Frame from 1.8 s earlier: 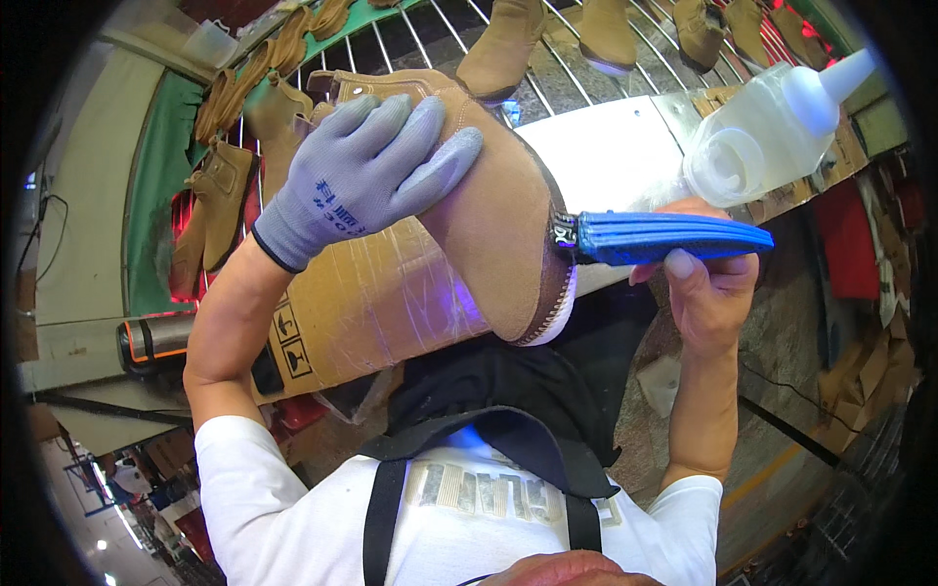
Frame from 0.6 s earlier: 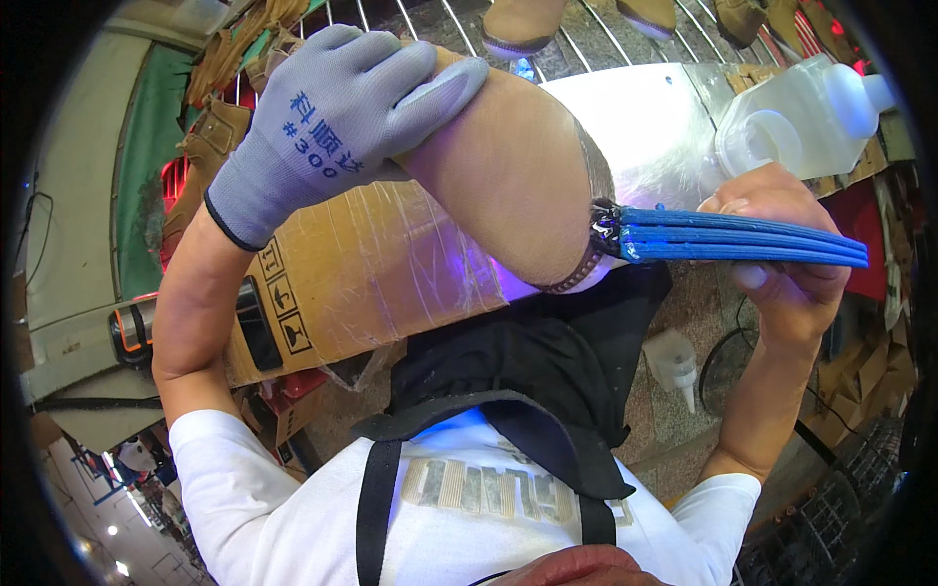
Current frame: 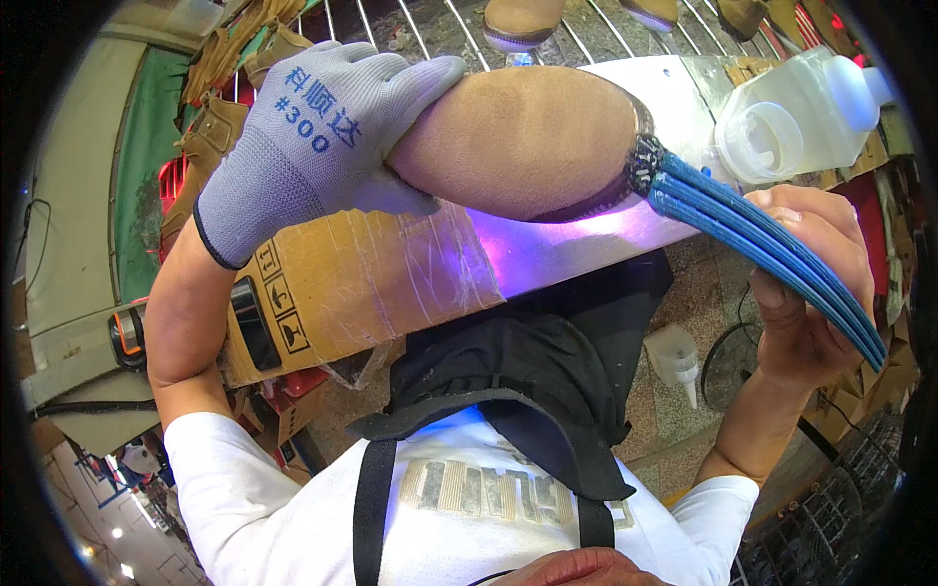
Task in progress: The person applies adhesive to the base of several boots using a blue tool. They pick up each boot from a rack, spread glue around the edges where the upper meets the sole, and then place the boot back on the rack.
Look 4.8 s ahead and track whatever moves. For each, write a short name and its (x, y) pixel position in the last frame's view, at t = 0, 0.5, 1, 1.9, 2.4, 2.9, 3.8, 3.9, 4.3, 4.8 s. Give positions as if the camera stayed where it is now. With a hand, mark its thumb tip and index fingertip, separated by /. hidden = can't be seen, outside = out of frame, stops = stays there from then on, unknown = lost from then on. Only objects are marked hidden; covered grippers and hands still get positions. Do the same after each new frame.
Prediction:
blue glue brush: (762, 242) (733, 259) (692, 284) (790, 147) (797, 193) (775, 146) (742, 196) (737, 205) (719, 175) (698, 202)
tan suede ankle boot: (506, 146) (501, 154) (486, 169) (519, 189) (550, 186) (557, 193) (561, 193) (561, 190) (559, 175) (561, 167)
left hand: (409, 173)/(460, 71) (447, 243)/(454, 114) (451, 260)/(453, 133) (501, 191)/(514, 102) (567, 145)/(583, 112) (570, 178)/(584, 129) (578, 139)/(591, 108) (581, 132)/(602, 106) (564, 107)/(584, 104) (538, 95)/(577, 87)
right hand: (743, 268)/(779, 197) (720, 256)/(759, 198) (682, 299)/(714, 242) (792, 144)/(789, 150) (807, 200)/(796, 190) (775, 165)/(778, 137) (730, 215)/(748, 183) (727, 236)/(734, 193) (725, 193)/(730, 164) (687, 219)/(690, 211)

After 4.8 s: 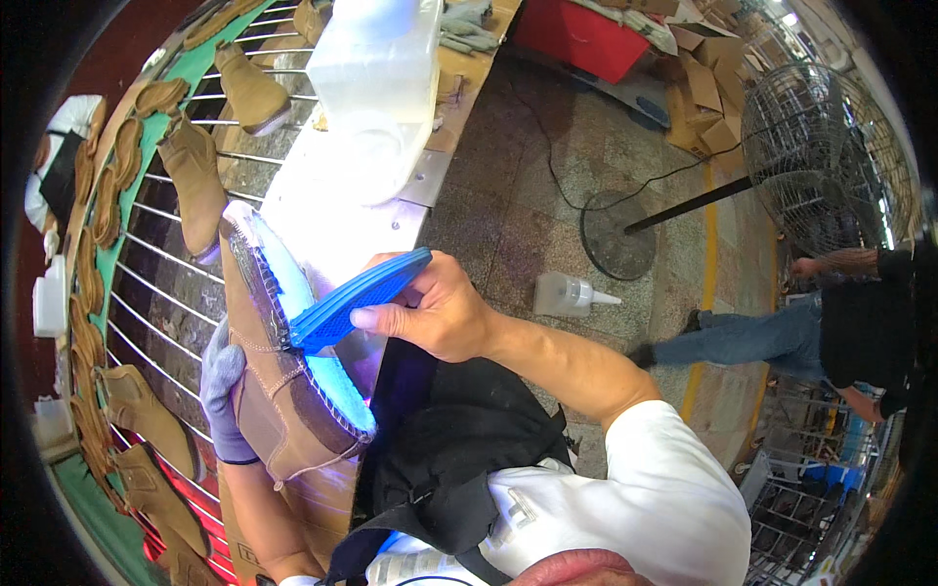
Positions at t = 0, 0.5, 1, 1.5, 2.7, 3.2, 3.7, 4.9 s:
blue glue brush: (356, 300) (350, 327) (339, 319) (332, 334) (311, 351) (322, 401) (294, 370) (285, 431)
tan suede ankle boot: (286, 366) (288, 392) (277, 400) (279, 416) (278, 421) (273, 423) (266, 423) (252, 433)
left hand: (226, 354)/(247, 301) (231, 382)/(253, 318) (238, 387)/(257, 331) (243, 401)/(252, 342) (232, 408)/(238, 353) (222, 402)/(231, 363) (215, 408)/(221, 370) (229, 425)/(207, 398)
right hand: (359, 324)/(360, 311) (360, 353)/(358, 337) (347, 340)/(333, 317) (342, 354)/(319, 331) (321, 363)/(298, 348) (342, 412)/(307, 400) (306, 380)/(284, 358) (306, 430)/(272, 423)

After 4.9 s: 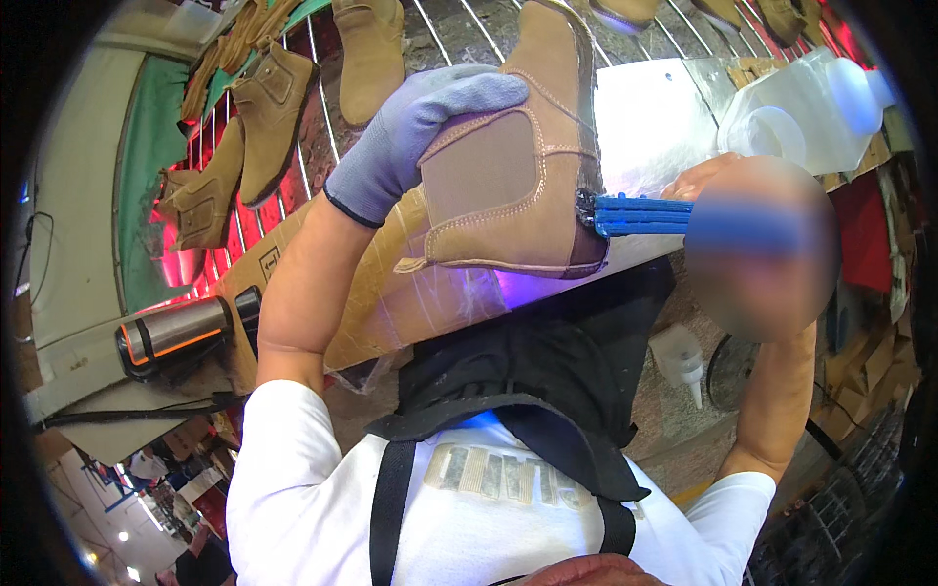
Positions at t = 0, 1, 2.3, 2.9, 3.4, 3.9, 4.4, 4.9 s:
blue glue brush: (674, 218) (677, 277) (695, 255) (693, 177) (663, 69) (661, 79) (694, 160) (684, 179)
tan suede ankle boot: (516, 168) (500, 129) (502, 117) (493, 141) (492, 177) (490, 173) (498, 41) (525, 9)
left hand: (499, 136)/(524, 93) (472, 93)/(483, 52) (457, 89)/(470, 39) (462, 96)/(481, 62) (436, 135)/(482, 115) (430, 118)/(484, 109) outside outside
right hand: (690, 241)/(690, 202) (678, 264)/(693, 225) (689, 250)/(700, 209) (692, 202)/(692, 162) (653, 91)/(650, 88) (666, 99)/(651, 99) (695, 168)/(683, 169) (690, 183)/(677, 182)

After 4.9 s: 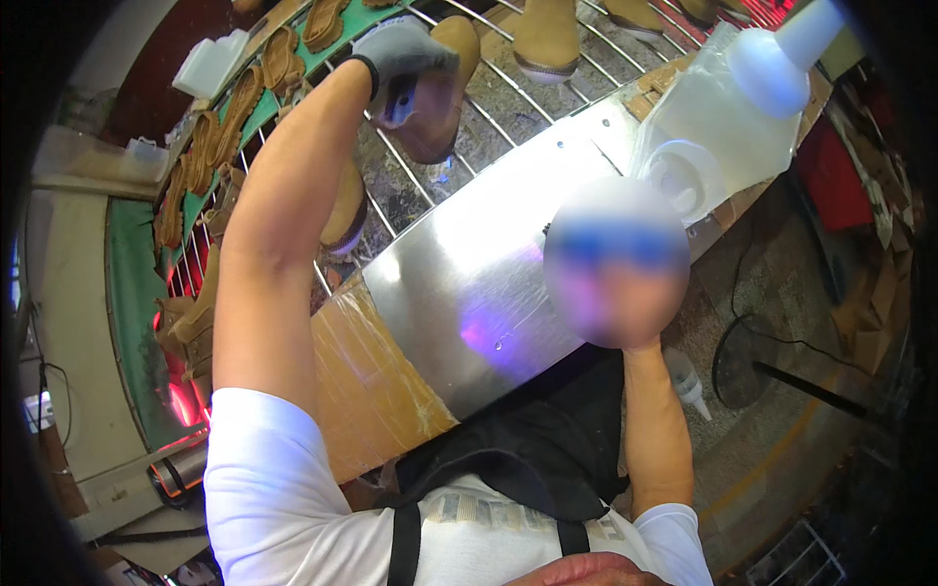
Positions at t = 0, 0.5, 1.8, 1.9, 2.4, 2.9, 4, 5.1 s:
blue glue brush: (613, 245) (618, 227) (619, 229) (616, 246) (604, 252) (598, 252) (591, 260) (621, 240)
left hand: (455, 60)/(429, 58) (402, 120)/(378, 86) (425, 266)/(418, 235) (428, 263)/(422, 232) (428, 267)/(422, 236) (426, 274)/(422, 241) (414, 279)/(408, 250) (401, 276)/(398, 244)
right hand: (618, 248)/(607, 248) (622, 227)/(612, 233) (640, 237)/(626, 230) (629, 246)/(615, 241) (611, 250)/(599, 255) (608, 253)/(597, 255) (602, 268)/(594, 258) (647, 252)/(619, 242)

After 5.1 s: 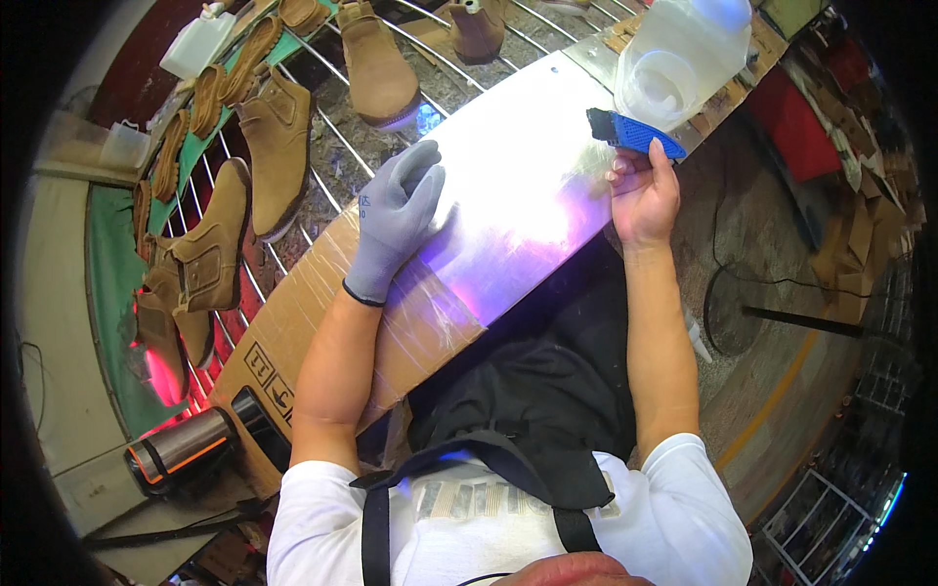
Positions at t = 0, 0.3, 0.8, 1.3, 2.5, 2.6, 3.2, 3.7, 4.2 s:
blue glue brush: (636, 135) (621, 120) (629, 126) (626, 123) (618, 132) (619, 131) (619, 128) (687, 151) (699, 84)
tan suede ankle boot: (211, 245) (211, 245) (211, 245) (211, 245) (241, 222) (244, 217) (223, 203) (357, 105) (430, 237)
left hand: (437, 173)/(430, 147) (439, 175)/(435, 154) (448, 178)/(437, 153) (440, 171)/(436, 152) (257, 227)/(227, 209) (264, 224)/(225, 197) (195, 188)/(198, 154) (427, 181)/(373, 88) (462, 291)/(436, 204)
right hand: (660, 142)/(635, 137) (642, 124)/(625, 123) (651, 130)/(629, 125) (648, 127)/(627, 121) (635, 135)/(618, 131) (637, 134)/(620, 130) (640, 130)/(621, 131) (698, 152)/(684, 146) (697, 84)/(699, 89)

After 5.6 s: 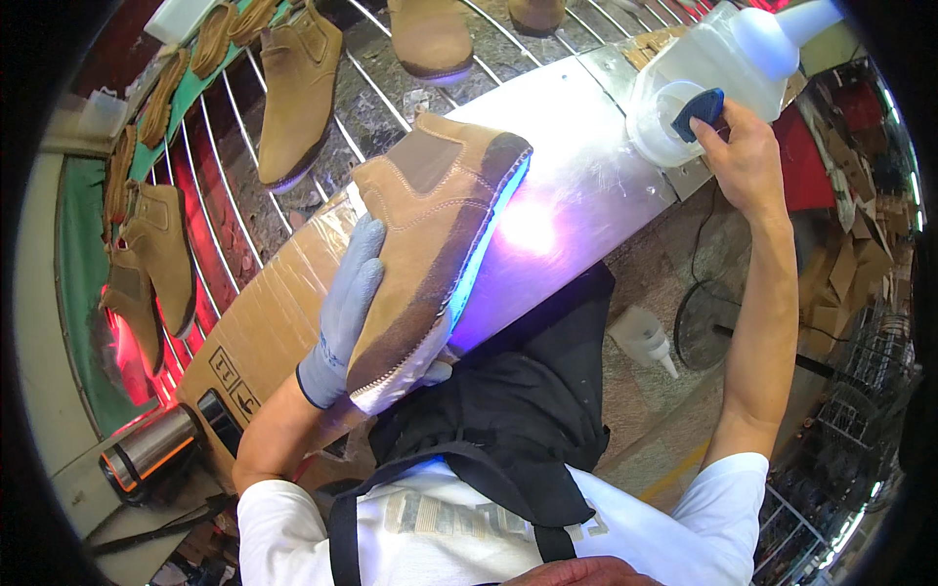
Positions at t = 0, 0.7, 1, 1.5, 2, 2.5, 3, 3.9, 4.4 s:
blue glue brush: (699, 113) (709, 129) (688, 179) (597, 221) (592, 180) (573, 224) (548, 273) (552, 279) (530, 309)
tan suede ankle boot: (432, 242) (417, 244) (414, 239) (415, 260) (412, 262) (408, 259) (403, 261) (397, 250) (399, 259)
left hand: (428, 314)/(442, 254) (366, 301)/(368, 253) (350, 292)/(351, 246) (352, 332)/(346, 272) (352, 338)/(347, 279) (345, 338)/(340, 280) (343, 338)/(336, 281) (350, 312)/(345, 261) (343, 311)/(345, 255)
right hand: (701, 120)/(709, 112) (733, 134)/(720, 134) (705, 181)/(688, 178) (604, 219)/(599, 207) (602, 182)/(592, 179) (573, 234)/(587, 219) (547, 278)/(549, 249) (533, 305)/(542, 288) (518, 317)/(530, 301)

